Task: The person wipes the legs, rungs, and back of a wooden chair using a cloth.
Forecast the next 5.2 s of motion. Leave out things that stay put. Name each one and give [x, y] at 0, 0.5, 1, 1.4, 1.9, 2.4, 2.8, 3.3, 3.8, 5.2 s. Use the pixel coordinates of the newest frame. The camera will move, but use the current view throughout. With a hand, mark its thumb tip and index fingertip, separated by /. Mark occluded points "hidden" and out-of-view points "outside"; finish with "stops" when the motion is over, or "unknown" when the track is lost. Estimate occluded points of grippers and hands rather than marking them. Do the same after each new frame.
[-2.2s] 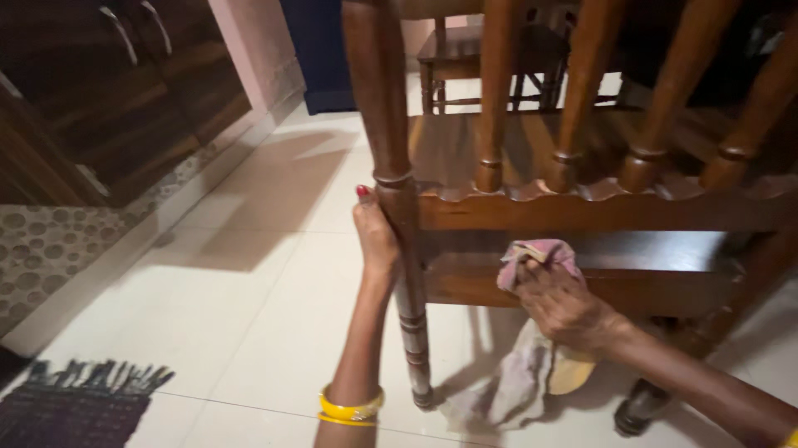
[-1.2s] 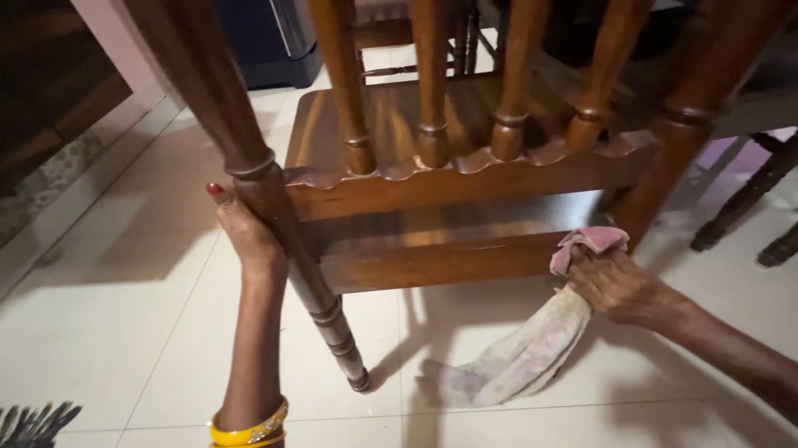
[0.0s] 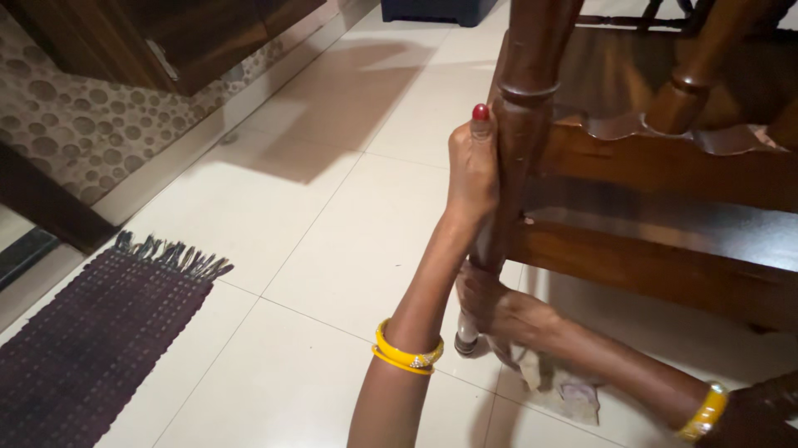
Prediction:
pink and cream cleaning cloth: [536, 367] [536, 364] [537, 344] [498, 348] [490, 356] [502, 327] [481, 341] [477, 354] [491, 362] [491, 367]
left hand: [479, 114]/[493, 148] [476, 122]/[505, 135] [436, 137]/[473, 128] [397, 183]/[431, 190] [458, 199]/[479, 211] [450, 237]/[482, 233] [453, 238]/[491, 237] [460, 244]/[486, 238] [465, 249]/[463, 242] [422, 266]/[438, 278]
right hand: [470, 305]/[453, 275] [489, 302]/[463, 279] [508, 275]/[503, 252] [478, 260]/[466, 232] [484, 293]/[487, 270] [526, 227]/[513, 213] [494, 288]/[492, 267] [494, 296]/[489, 280] [493, 274]/[481, 270] [468, 313]/[470, 315]

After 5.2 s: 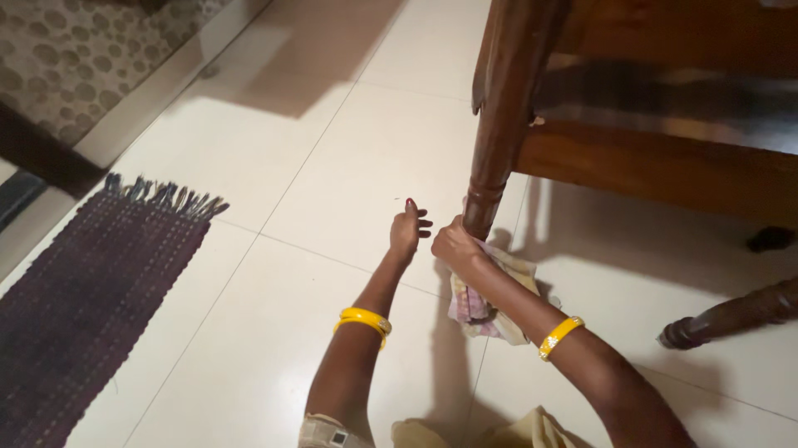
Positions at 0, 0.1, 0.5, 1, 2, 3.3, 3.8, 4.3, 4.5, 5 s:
pink and cream cleaning cloth: [480, 299] [482, 307] [476, 303] [490, 298] [481, 311] [494, 319] [489, 341] [504, 334] [506, 329] [494, 323]
left hand: [409, 201]/[426, 214] [408, 208]/[423, 222] [416, 237]/[426, 256] [410, 253]/[415, 271] [419, 336]/[395, 286] [410, 329]/[397, 291] [400, 321]/[395, 293] [405, 315]/[403, 294] [432, 279]/[426, 277] [424, 268]/[423, 284]
right hand: [457, 247]/[460, 249] [461, 254]/[463, 260] [466, 289]/[460, 276] [448, 280]/[448, 273] [469, 256]/[467, 250] [456, 303]/[453, 292] [462, 286]/[457, 277] [504, 284]/[499, 274] [498, 266]/[494, 263] [470, 251]/[467, 246]

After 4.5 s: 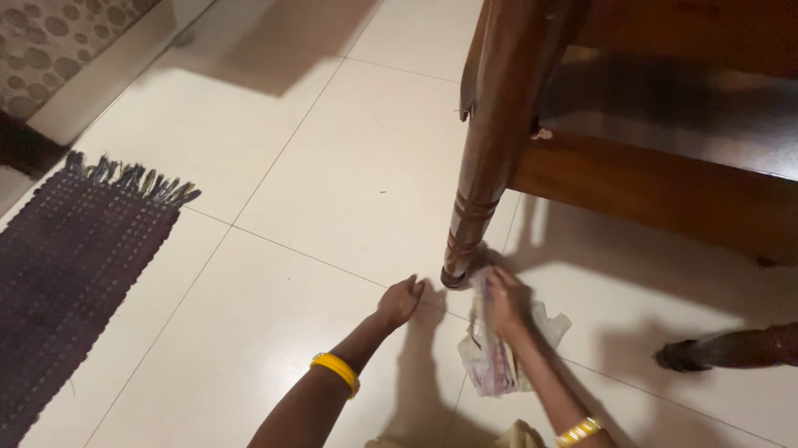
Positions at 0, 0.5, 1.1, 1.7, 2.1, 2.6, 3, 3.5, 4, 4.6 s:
pink and cream cleaning cloth: [499, 342] [487, 332] [494, 311] [501, 327] [500, 295] [497, 270] [504, 246] [494, 259] [609, 247] [601, 273]
left hand: [423, 285]/[416, 280] [414, 272]/[413, 287] [440, 218]/[459, 226] [441, 194]/[433, 185] [436, 177]/[461, 171] [438, 170]/[477, 192] [439, 174]/[481, 182] [442, 172]/[447, 162] [454, 89]/[462, 57] [440, 29]/outside
right hand: [494, 274]/[490, 270] [465, 253]/[462, 248] [507, 246]/[493, 235] [483, 248]/[473, 247] [520, 221]/[513, 208] [490, 178]/[479, 176] [514, 156]/[502, 151] [487, 174]/[477, 162] [622, 255]/[628, 232] [539, 91]/[553, 64]

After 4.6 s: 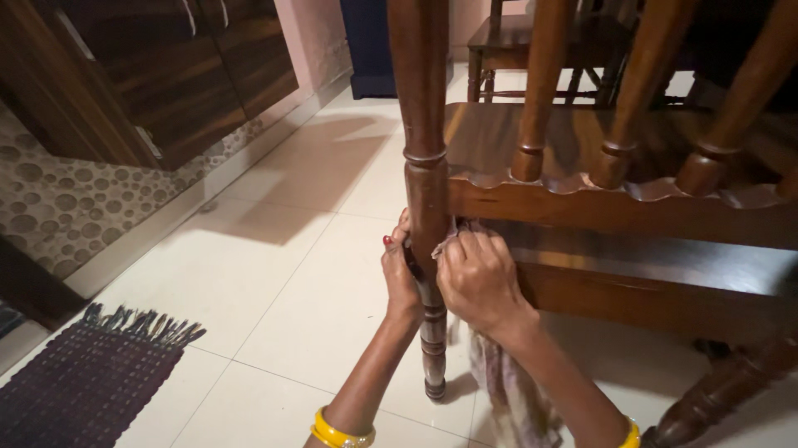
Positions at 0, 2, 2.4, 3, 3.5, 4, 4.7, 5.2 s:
pink and cream cleaning cloth: [499, 361] outside outside outside outside [776, 365] outside [788, 308]
left hand: [393, 232]/[419, 212] outside outside outside [730, 217]/outside [711, 201]/[709, 91] [698, 133]/[644, 94] [691, 142]/[640, 87]
right hand: [445, 259]/[451, 246] outside outside outside outside [773, 266]/[795, 250] outside outside

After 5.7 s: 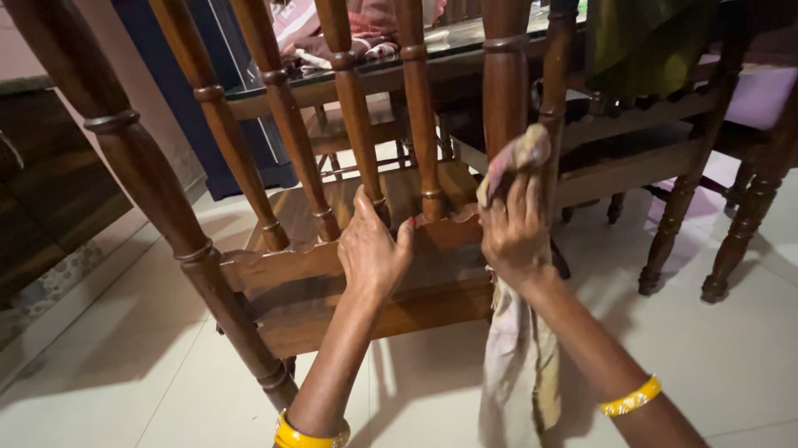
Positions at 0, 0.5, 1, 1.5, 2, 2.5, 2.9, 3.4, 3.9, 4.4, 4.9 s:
pink and cream cleaning cloth: [517, 305] [533, 237] [532, 230] [515, 226] [518, 218] [525, 217] [513, 217] [524, 227] [502, 296] [532, 223] [514, 250]
right hand: [486, 202]/[493, 185] [482, 62]/[495, 44] [483, 84]/[488, 76] [471, 90]/[484, 50] [495, 27]/[492, 28] [476, 33]/[475, 44] [475, 46]/[506, 30] [503, 46]/[482, 55] [498, 183]/[506, 220] outside/[494, 6] [492, 92]/[505, 51]

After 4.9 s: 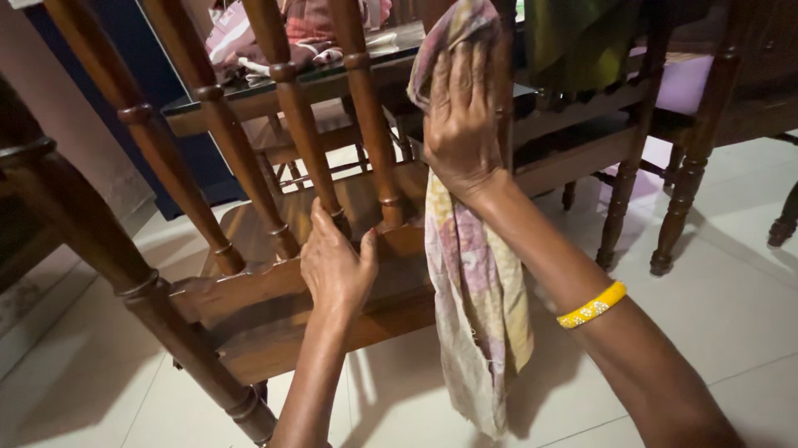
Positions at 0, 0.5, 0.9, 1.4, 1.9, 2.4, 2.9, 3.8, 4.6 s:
pink and cream cleaning cloth: [471, 243] [480, 238] [468, 241] [465, 263] [469, 342] [483, 347] [482, 386] [491, 418] [487, 444]
left hand: [369, 231]/[311, 199] [369, 232]/[314, 197] [366, 234]/[309, 198] [368, 234]/[312, 199] [365, 232]/[307, 200] [368, 230]/[311, 197] [367, 230]/[306, 199] [381, 270]/[385, 224] [394, 265]/[382, 231]
right hand: [437, 91]/[445, 50] [430, 136]/[440, 129] [412, 107]/[404, 86] [455, 113]/[451, 144] [469, 253]/[481, 229] [497, 228]/[480, 237] [467, 310]/[476, 297] [497, 309]/[471, 322] [492, 368]/[477, 368]

